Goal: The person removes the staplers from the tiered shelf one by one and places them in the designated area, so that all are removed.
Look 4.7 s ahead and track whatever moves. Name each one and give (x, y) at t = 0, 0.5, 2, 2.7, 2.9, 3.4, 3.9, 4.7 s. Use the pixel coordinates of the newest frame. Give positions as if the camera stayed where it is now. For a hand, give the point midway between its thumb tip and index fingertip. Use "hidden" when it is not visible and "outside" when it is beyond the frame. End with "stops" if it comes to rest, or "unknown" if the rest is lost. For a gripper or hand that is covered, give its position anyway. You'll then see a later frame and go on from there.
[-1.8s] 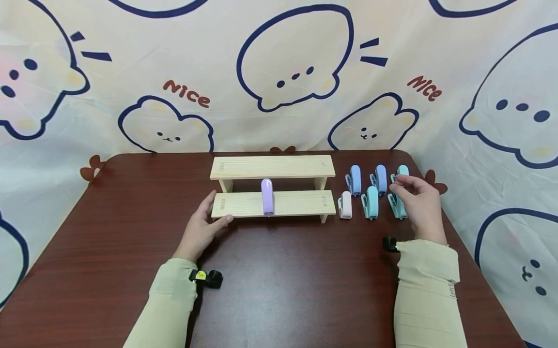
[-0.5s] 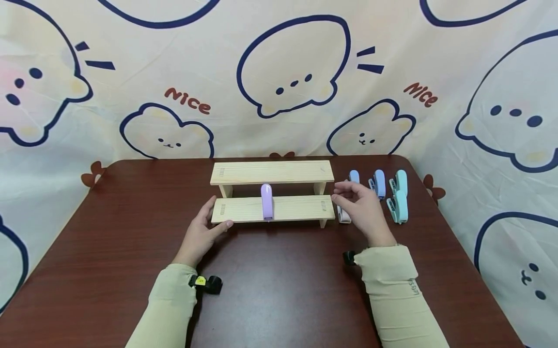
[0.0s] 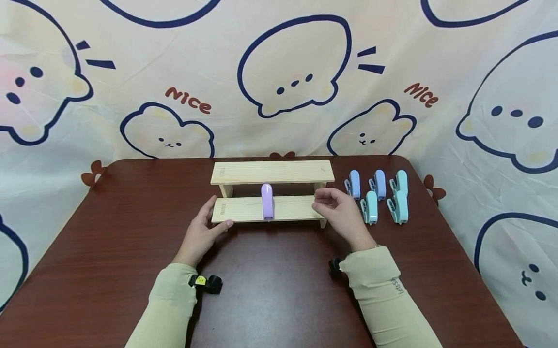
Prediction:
purple stapler: (267, 202) (267, 202) (267, 202) (267, 202) (267, 200) (268, 201) (274, 198) (289, 196)
right hand: (308, 199) (299, 202) (273, 202) (264, 203) (262, 205) (262, 208) (270, 206) (286, 202)

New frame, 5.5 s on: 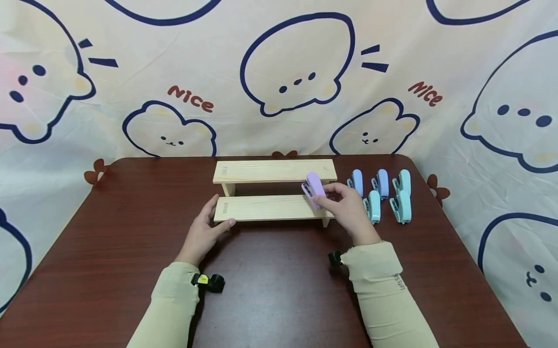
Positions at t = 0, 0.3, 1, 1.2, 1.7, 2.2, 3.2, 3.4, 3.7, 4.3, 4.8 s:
purple stapler: (314, 189) (318, 189) (328, 187) (331, 186) (337, 188) (350, 186) (382, 179) (391, 178) (402, 177) (412, 178) (427, 184)
right hand: (311, 194) (315, 193) (326, 190) (330, 190) (336, 191) (348, 188) (380, 181) (387, 181) (397, 180) (408, 180) (420, 187)

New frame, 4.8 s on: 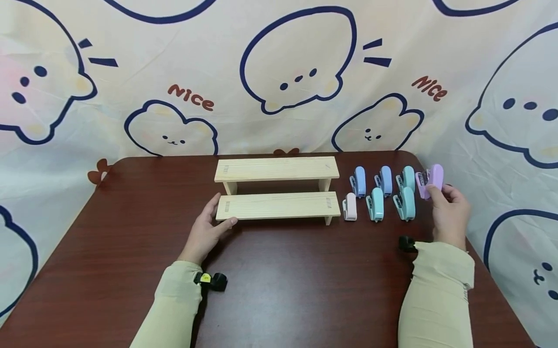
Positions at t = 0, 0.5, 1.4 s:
purple stapler: (432, 181) (430, 190) (428, 198)
right hand: (425, 183) (424, 193) (427, 202)

